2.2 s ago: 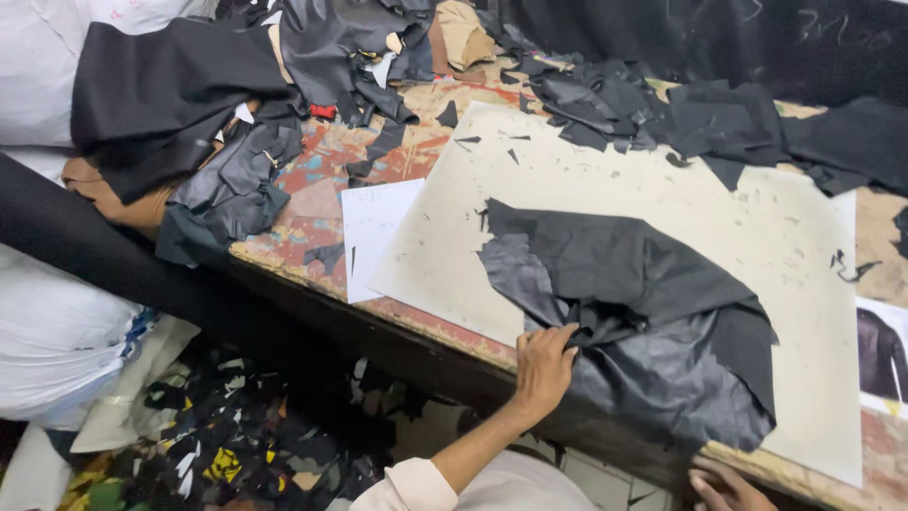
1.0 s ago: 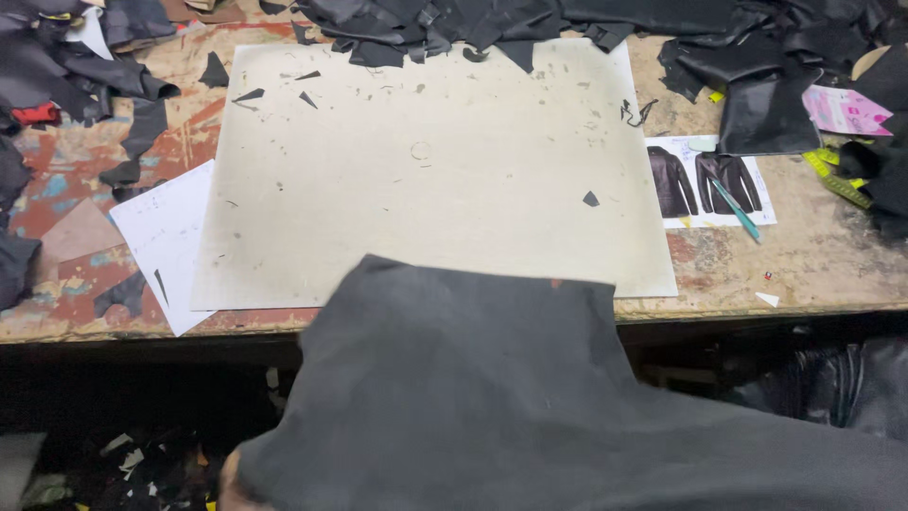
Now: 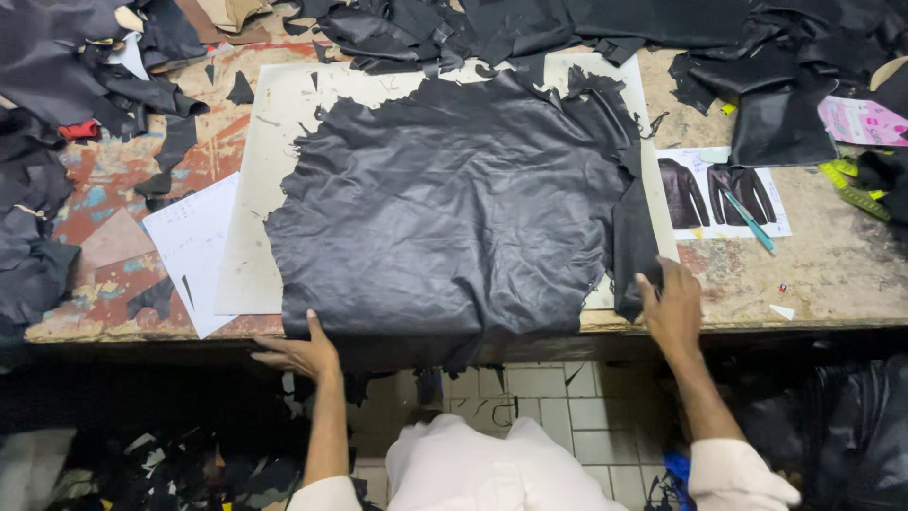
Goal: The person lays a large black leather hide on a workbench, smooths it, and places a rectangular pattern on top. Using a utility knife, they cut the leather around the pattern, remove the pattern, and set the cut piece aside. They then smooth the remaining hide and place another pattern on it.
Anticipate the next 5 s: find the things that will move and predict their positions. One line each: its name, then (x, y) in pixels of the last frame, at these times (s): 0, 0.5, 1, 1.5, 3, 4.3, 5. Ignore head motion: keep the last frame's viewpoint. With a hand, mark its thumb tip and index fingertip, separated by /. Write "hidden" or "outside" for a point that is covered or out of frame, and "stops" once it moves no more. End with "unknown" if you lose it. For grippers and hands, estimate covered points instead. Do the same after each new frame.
large black leather hide: (461, 213) (518, 279) (542, 299) (537, 278) outside (440, 85) (376, 11)
left hand: (312, 301)/(252, 327) (331, 354)/(296, 346) (327, 372)/(305, 374) (344, 369)/(347, 362) outside (339, 242)/(306, 216) (335, 226)/(300, 191)
right hand: (636, 276)/(660, 254) (730, 253)/(726, 242) (744, 285)/(739, 289) (714, 278)/(725, 262) unknown

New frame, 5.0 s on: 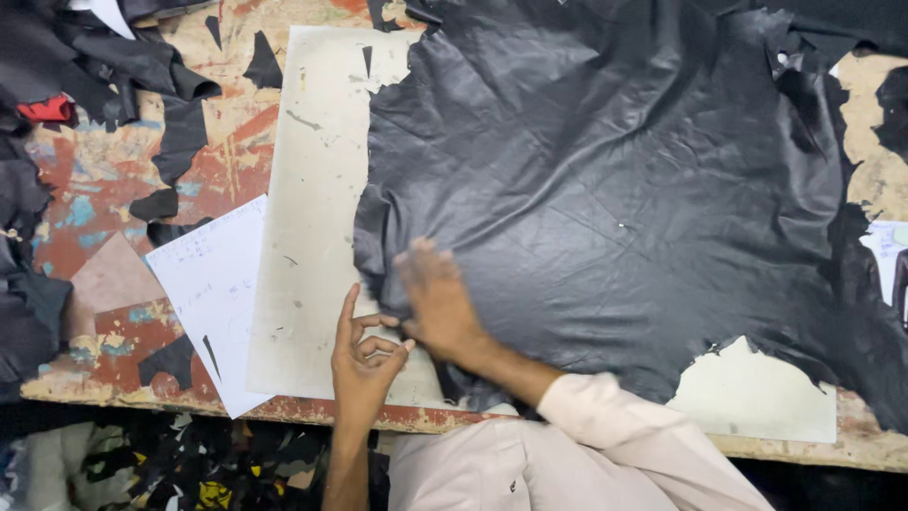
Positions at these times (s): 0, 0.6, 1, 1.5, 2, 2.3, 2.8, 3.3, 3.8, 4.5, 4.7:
large black leather hide: (610, 206) (605, 182) (605, 193) (636, 218) (661, 238) (691, 247) (671, 209) stops
dark rectangular pattern piece: outside outside outside outside outside outside outside outside (585, 240) (547, 249) (544, 226)
left hand: (412, 345)/(364, 286) (523, 244)/(536, 190) (422, 107)/(404, 65) (506, 176)/(490, 129) (403, 250)/(361, 224) (638, 300)/(596, 255) (869, 471)/(869, 445) (770, 382)/(763, 359) (568, 302)/(538, 282) (521, 317)/(499, 273) (490, 279)/(469, 224)
right hand: (396, 318)/(418, 250) (499, 346)/(452, 313) (556, 93)/(570, 43) (412, 366)/(403, 314) (703, 347)/(749, 314) outside outside outside (694, 400)/(680, 375) (670, 263)/(684, 226) (656, 241)/(659, 213)

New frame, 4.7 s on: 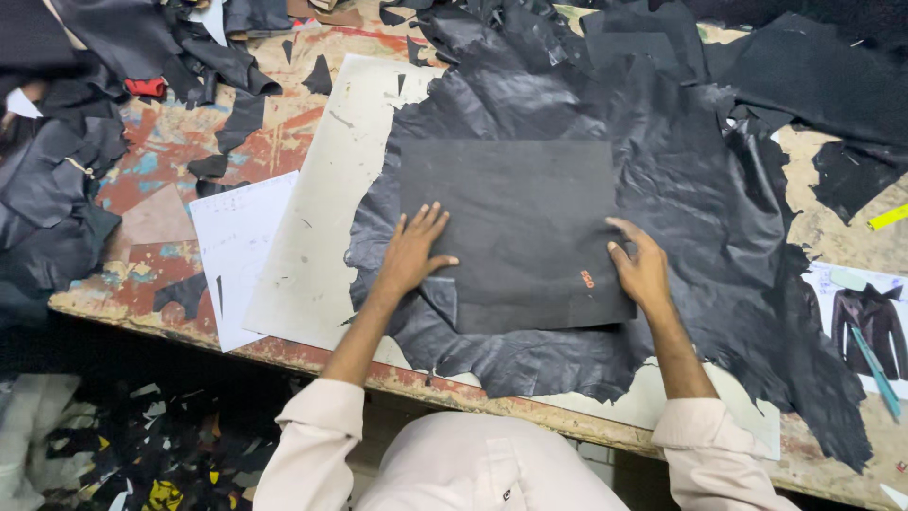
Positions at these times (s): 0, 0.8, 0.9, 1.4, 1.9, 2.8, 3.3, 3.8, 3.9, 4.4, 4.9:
dark rectangular pattern piece: (518, 234) (487, 229) (487, 229) (480, 229) (475, 255) (495, 252) (500, 247) (516, 237) (498, 241) (506, 226) (491, 234)
left hand: (459, 263)/(447, 211) (339, 329)/(336, 320) (364, 337)/(363, 325) (480, 276)/(446, 240) (534, 294)/(519, 227) (374, 351)/(362, 335) (366, 314)/(352, 316) (360, 316)/(351, 312) (358, 317)/(349, 309) (351, 316)/(341, 312) (350, 317)/(340, 314)
right hand: (610, 246)/(613, 220) (577, 322)/(581, 305) (580, 322)/(582, 306) (579, 325)/(579, 312) (533, 397)/(536, 377) (558, 344)/(553, 319) (509, 314)/(516, 264) (512, 306)/(518, 257) (498, 307)/(503, 257) (499, 293)/(506, 246) (489, 301)/(491, 254)

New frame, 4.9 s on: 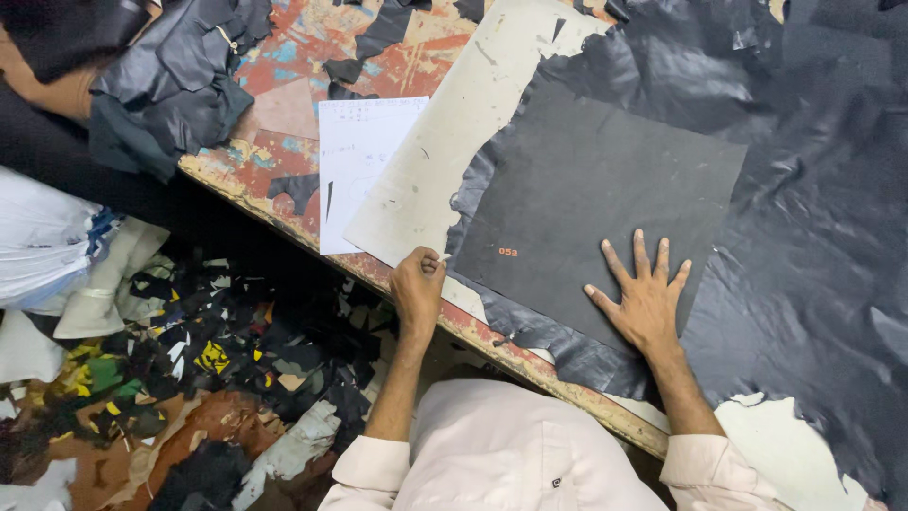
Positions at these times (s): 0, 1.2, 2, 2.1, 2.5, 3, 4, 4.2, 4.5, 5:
dark rectangular pattern piece: (599, 220) (593, 217) (598, 222) (595, 223) (596, 226) (598, 237) (601, 251) (602, 250) (600, 246) (601, 243)
left hand: (443, 264)/(435, 258) (443, 271)/(458, 252) (442, 277)/(458, 258) (442, 278)/(458, 258) (442, 279)/(456, 260) (567, 273)/(556, 226) (590, 277)/(578, 214) (585, 269)/(576, 214) (558, 272)/(578, 214) (551, 273)/(574, 211)
right hand: (587, 291)/(605, 244) (579, 292)/(596, 243) (578, 297)/(597, 250) (578, 296)/(596, 249) (577, 296)/(596, 248) (592, 361)/(612, 324) (660, 440)/(696, 413) (682, 473)/(697, 451) (667, 449)/(665, 426) (642, 437)/(637, 414)

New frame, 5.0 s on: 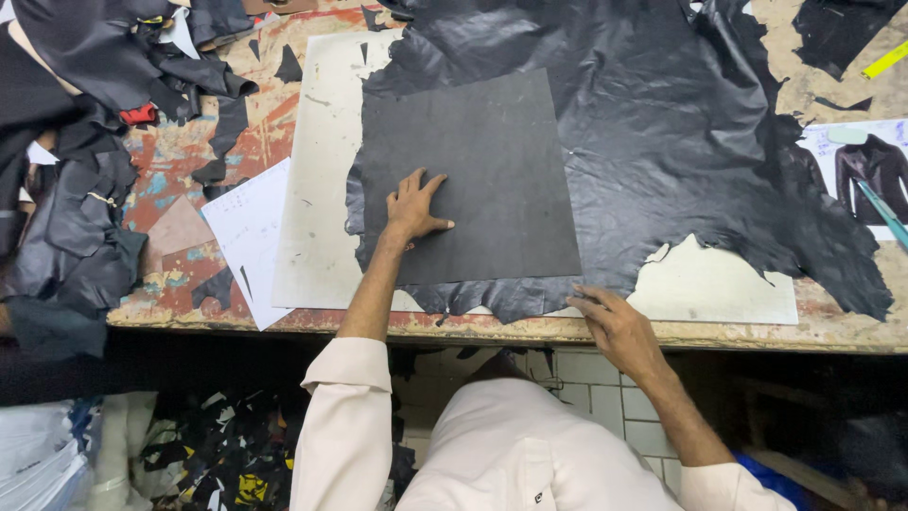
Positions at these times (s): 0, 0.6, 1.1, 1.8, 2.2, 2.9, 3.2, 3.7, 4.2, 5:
dark rectangular pattern piece: (468, 180) (457, 171) (466, 162) (537, 165) (537, 165) (496, 174) (481, 163) (485, 176) (479, 170) (479, 170)
teal utility knife: (882, 213) (882, 213) (882, 213) outside outside outside outside outside outside (878, 203)
left hand: (456, 228)/(446, 170) (450, 231)/(441, 177) (454, 223)/(445, 175) (738, 352)/(746, 333) (760, 362)/(760, 346) (538, 191)/(512, 143) (543, 184)/(495, 138) (585, 237)/(570, 225) (683, 330)/(674, 320) (555, 301)/(601, 262)
right hand: (587, 317)/(571, 299) (615, 371)/(600, 351) (646, 358)/(637, 338) (891, 210)/(906, 193) (893, 203)/(907, 203) (891, 197)/outside (864, 224)/(874, 201) (900, 179)/outside (890, 193)/(906, 186) (853, 210)/(855, 210)

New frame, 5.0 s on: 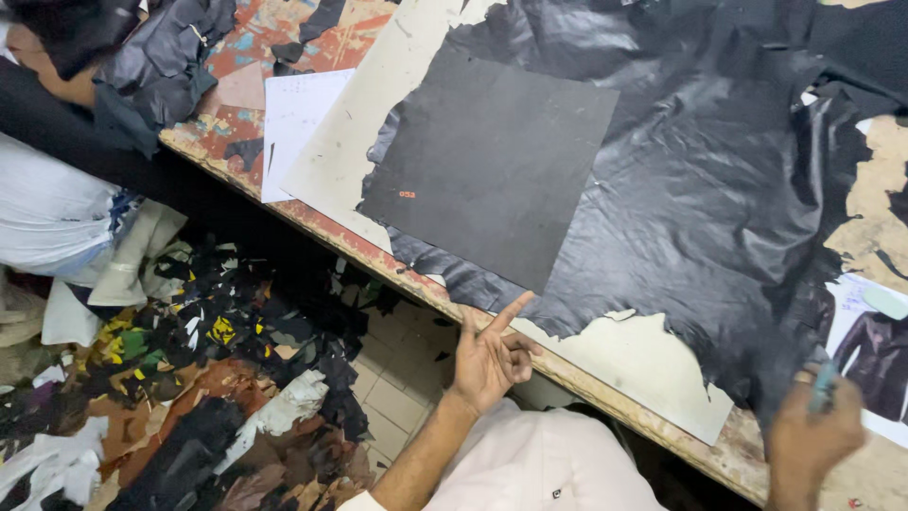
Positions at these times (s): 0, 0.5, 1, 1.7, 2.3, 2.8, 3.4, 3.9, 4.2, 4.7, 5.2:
teal utility knife: (821, 386) (541, 268) (553, 255) (642, 278) stops
left hand: (463, 309)/(531, 299) (480, 300)/(487, 286) (432, 204)/(464, 207) (495, 199)/(510, 145) (490, 185)/(473, 143) (340, 204)/(334, 186) (333, 205)/(329, 196) (354, 203)/(346, 192) (352, 201)/(342, 184) (347, 200)/(343, 180) (347, 213)/(361, 196)
right hand: (809, 383)/(811, 383) (546, 271)/(552, 263) (555, 258)/(567, 248) (557, 266)/(582, 238) (500, 219)/(530, 185) (480, 230)/(500, 187) (475, 224)/(491, 180) (480, 219)/(497, 175) (472, 222)/(486, 177) (470, 220)/(485, 176) (497, 234)/(506, 205)

